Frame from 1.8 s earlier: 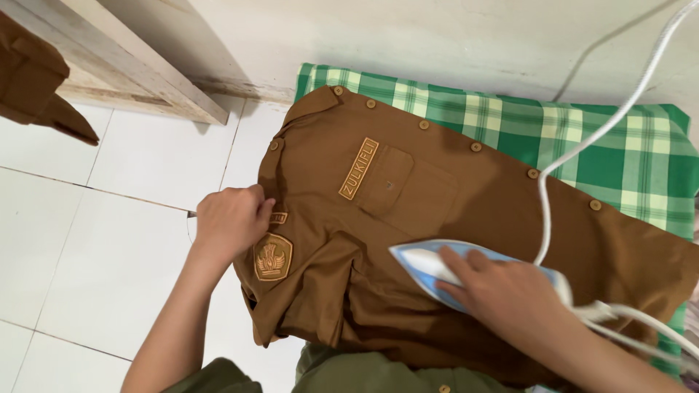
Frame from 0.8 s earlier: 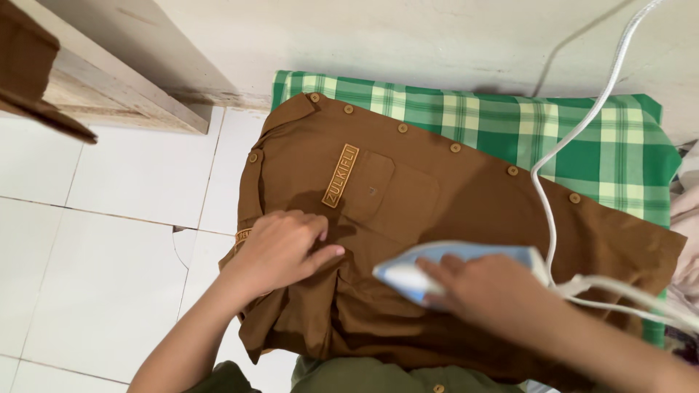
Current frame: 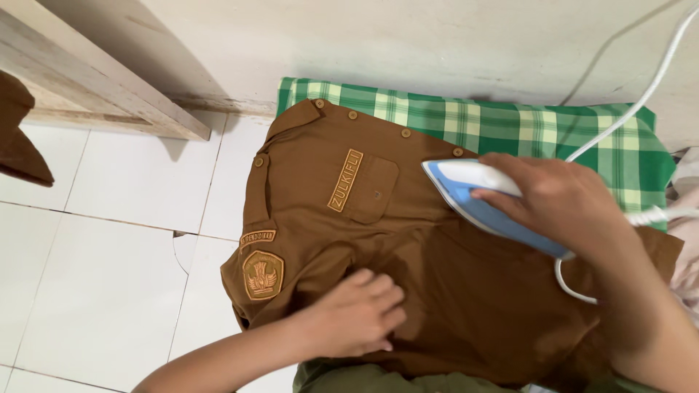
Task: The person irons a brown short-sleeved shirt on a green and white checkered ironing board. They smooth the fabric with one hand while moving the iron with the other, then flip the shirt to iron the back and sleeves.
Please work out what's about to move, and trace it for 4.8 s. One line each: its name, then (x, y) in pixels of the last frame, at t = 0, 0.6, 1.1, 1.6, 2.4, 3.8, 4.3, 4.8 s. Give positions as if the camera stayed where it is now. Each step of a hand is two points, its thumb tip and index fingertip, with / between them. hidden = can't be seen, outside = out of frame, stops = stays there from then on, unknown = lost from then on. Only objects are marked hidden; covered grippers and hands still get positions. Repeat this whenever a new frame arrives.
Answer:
blue and white iron: (502, 203) (486, 194) (472, 226) (440, 257) (533, 286) (636, 161) (633, 145) (633, 145)
brown short-sleeved shirt: (435, 240) (433, 236) (426, 248) (429, 223) (430, 241) (433, 257) (428, 249) (398, 239)
left hand: (384, 351)/(388, 320) (388, 344)/(399, 337) (349, 267)/(320, 242) (292, 282)/(288, 278) (305, 206)/(292, 175) (293, 108)/(294, 99) (280, 92)/(270, 91) (246, 72)/(235, 71)
right hand: (476, 197)/(486, 160) (454, 182)/(464, 153) (448, 232)/(449, 195) (405, 274)/(403, 234) (507, 272)/(518, 238) (614, 162)/(622, 122) (604, 206)/(619, 212) (609, 227)/(624, 233)

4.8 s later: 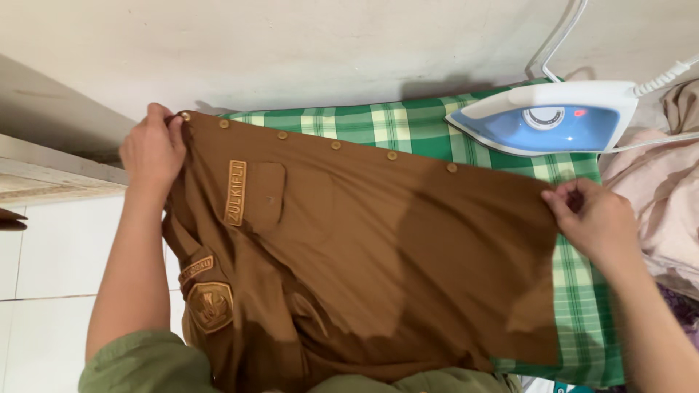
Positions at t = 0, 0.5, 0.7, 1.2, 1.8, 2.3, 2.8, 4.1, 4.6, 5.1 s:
blue and white iron: (548, 120) (548, 120) (548, 120) (548, 120) (548, 120) (529, 121) (416, 208) (493, 174) (527, 180) (494, 277)
left hand: (177, 117)/(166, 119) (196, 131)/(183, 119) (276, 216)/(260, 213) (283, 330)/(296, 315) (302, 319)/(297, 287) (290, 206)/(275, 160) (282, 196)/(273, 158) stops
right hand: (547, 196)/(562, 199) (544, 225)/(568, 232) (533, 303)/(552, 291) (530, 338)/(531, 317) (532, 299)/(529, 255) (504, 113)/(559, 89) (372, 221)/(415, 200) (465, 150)/(517, 159) (506, 153)/(557, 164) (472, 276)/(519, 274)

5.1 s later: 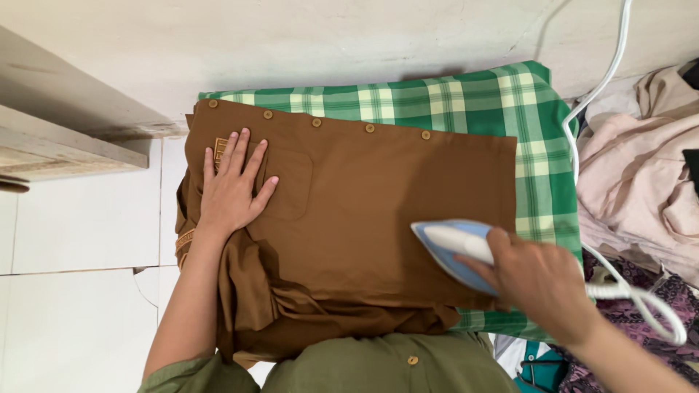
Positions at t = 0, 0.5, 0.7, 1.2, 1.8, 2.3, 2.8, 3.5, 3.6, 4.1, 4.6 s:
blue and white iron: (481, 257) (465, 231) (469, 273) (429, 224) (400, 174) (342, 245) (334, 257) (468, 273) (436, 265) (479, 275) (517, 177)
brown short-sleeved shirt: (343, 225) (343, 225) (343, 225) (343, 225) (343, 225) (334, 209) (326, 204) (345, 213) (344, 213) (338, 220) (338, 220)
left hand: (275, 180)/(263, 140) (274, 179)/(262, 140) (274, 179)/(261, 140) (273, 179)/(259, 141) (272, 177)/(259, 139) (256, 275)/(220, 267) (201, 300)/(180, 280) (264, 262)/(253, 250) (267, 261)/(254, 253) (268, 255)/(252, 249) (281, 223)/(266, 195)
right hand: (460, 255)/(505, 252) (437, 247)/(468, 221) (434, 296)/(465, 272) (398, 238)/(430, 213) (368, 174)/(399, 154) (301, 273)/(337, 249) (296, 293)/(329, 265) (445, 296)/(479, 274) (403, 291)/(437, 269) (452, 277)/(492, 268) (506, 141)/(552, 156)

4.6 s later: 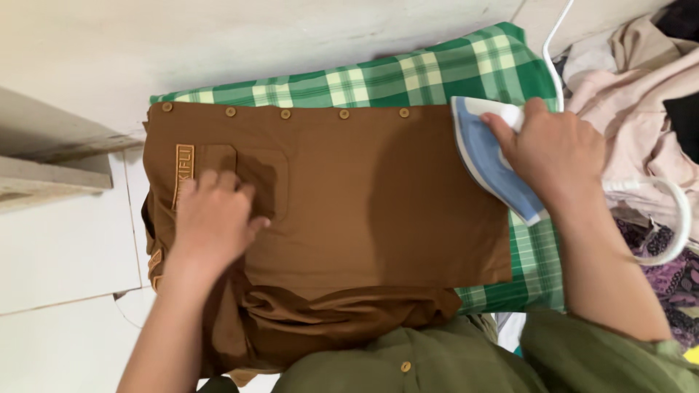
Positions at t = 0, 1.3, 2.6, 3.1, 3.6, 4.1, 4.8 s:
blue and white iron: (500, 155) (484, 203) (479, 45) (468, 37) stops
brown short-sleeved shirt: (322, 224) (322, 224) (322, 224) (316, 209) (331, 204) (347, 192) (326, 200)
left hand: (263, 225)/(243, 198) (261, 192)/(247, 123) (246, 193)/(226, 136) (159, 224)/(155, 226) (158, 173)/(172, 174) (154, 193)/(173, 186) (141, 266)/(131, 272)
right hand: (486, 118)/(534, 129) (466, 191)/(507, 197) (464, 49)/outside (350, 132)/(341, 92) (235, 301)/(216, 301) (243, 263)/(217, 261) (340, 258)/(314, 220)

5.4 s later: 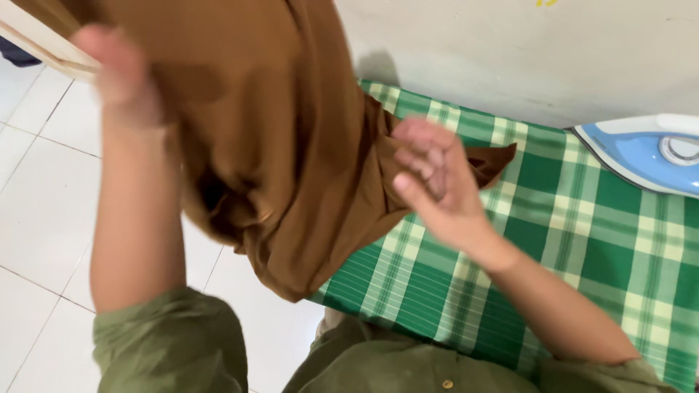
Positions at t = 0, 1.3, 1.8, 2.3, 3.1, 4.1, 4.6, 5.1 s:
brown short-sleeved shirt: (289, 136) hidden hidden (368, 137) (407, 122) (235, 136) (425, 220) (397, 233)
right hand: (401, 182)/(411, 135) (431, 154)/(469, 115) (428, 141)/(426, 140) (384, 149)/(389, 147) (551, 160)/(566, 118) (311, 266)/(313, 263) outside (610, 281)/(621, 266)

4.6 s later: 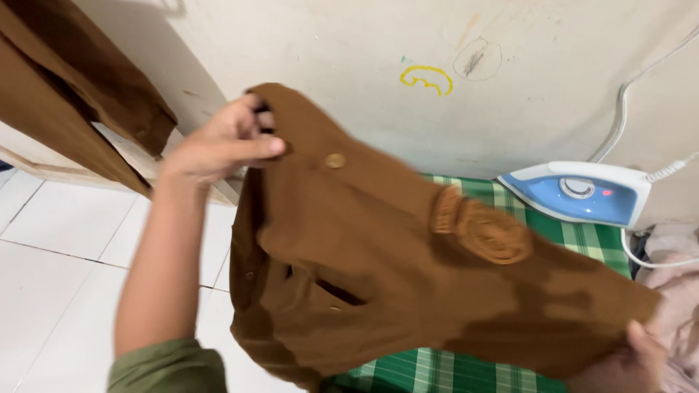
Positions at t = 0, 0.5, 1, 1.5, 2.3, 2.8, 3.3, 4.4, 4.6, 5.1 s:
brown short-sleeved shirt: (382, 267) (366, 282) (378, 282) (370, 284) (360, 289) (359, 294) (370, 283) stops
left hand: (284, 145)/(279, 103) (354, 175)/(354, 154) (327, 163)/(327, 160) (344, 184)/(351, 173) (366, 172)/(363, 167) (483, 253)/(480, 246) (422, 245)/(427, 220) (448, 261)/(460, 260) (456, 263)/(459, 260) (457, 259)/(469, 256)
right hand: (623, 319)/(619, 285) (556, 298)/(563, 284) (561, 302)/(575, 275) (557, 308)/(570, 280) (548, 299)/(569, 270) (540, 362)/(569, 322) (562, 314)/(573, 305) (562, 298)/(572, 305) (560, 297)/(571, 304) (559, 298)/(569, 299)

